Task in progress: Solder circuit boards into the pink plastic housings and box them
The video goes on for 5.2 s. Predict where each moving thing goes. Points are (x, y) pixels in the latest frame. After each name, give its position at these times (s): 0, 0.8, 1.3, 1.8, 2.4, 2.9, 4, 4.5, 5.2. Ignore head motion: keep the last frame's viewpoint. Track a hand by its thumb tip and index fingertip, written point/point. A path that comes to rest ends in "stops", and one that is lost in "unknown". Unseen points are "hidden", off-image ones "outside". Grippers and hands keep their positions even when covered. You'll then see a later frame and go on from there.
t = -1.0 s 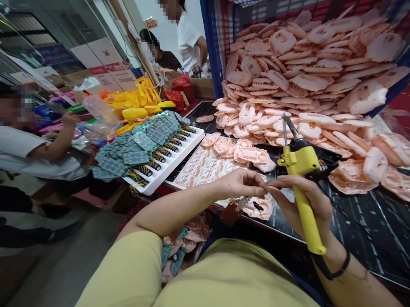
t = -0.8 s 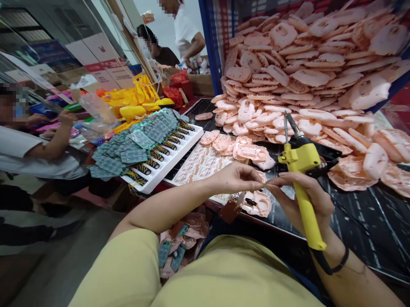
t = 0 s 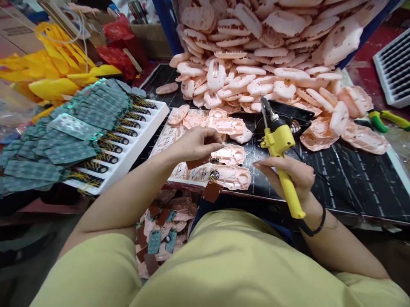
yellow soldering gun: (283, 158) (287, 177) (281, 180) (279, 179) (278, 175) (277, 178) (277, 171) (284, 173) (265, 177)
left hand: (224, 148)/(218, 149) (224, 151)/(223, 153) (224, 153)/(223, 154) (224, 152)/(223, 153) (225, 151)/(223, 153) (225, 153)/(224, 154) (226, 152)/(224, 154) (226, 152)/(224, 153) (219, 165)/(228, 146)
right hand: (257, 168)/(258, 165) (269, 191)/(275, 157) (266, 180)/(270, 170) (265, 180)/(269, 169) (264, 178)/(270, 173) (264, 181)/(268, 177) (265, 175)/(270, 170) (272, 176)/(278, 169) (250, 195)/(251, 182)

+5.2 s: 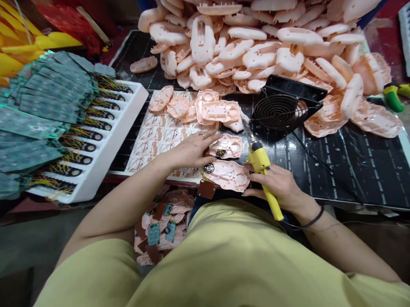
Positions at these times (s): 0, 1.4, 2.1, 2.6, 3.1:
yellow soldering gun: (263, 172) (281, 160) (276, 162) (272, 163) (270, 163)
pink plastic housing: (227, 146) (238, 167) (190, 151) (191, 153) (192, 153)
pink plastic housing: (227, 174) (237, 178) hidden hidden hidden
brown circuit board with wires: (206, 189) hidden (186, 188) stops
left hand: (212, 159)/(221, 136) (232, 192)/(243, 159) (166, 140)/(199, 140) (169, 142)/(200, 143) (171, 142)/(202, 142)
right hand: (247, 192)/(247, 178) (253, 184)/(263, 173) (257, 175)/(258, 172) (256, 174)/(256, 173) (256, 174)/(254, 173)

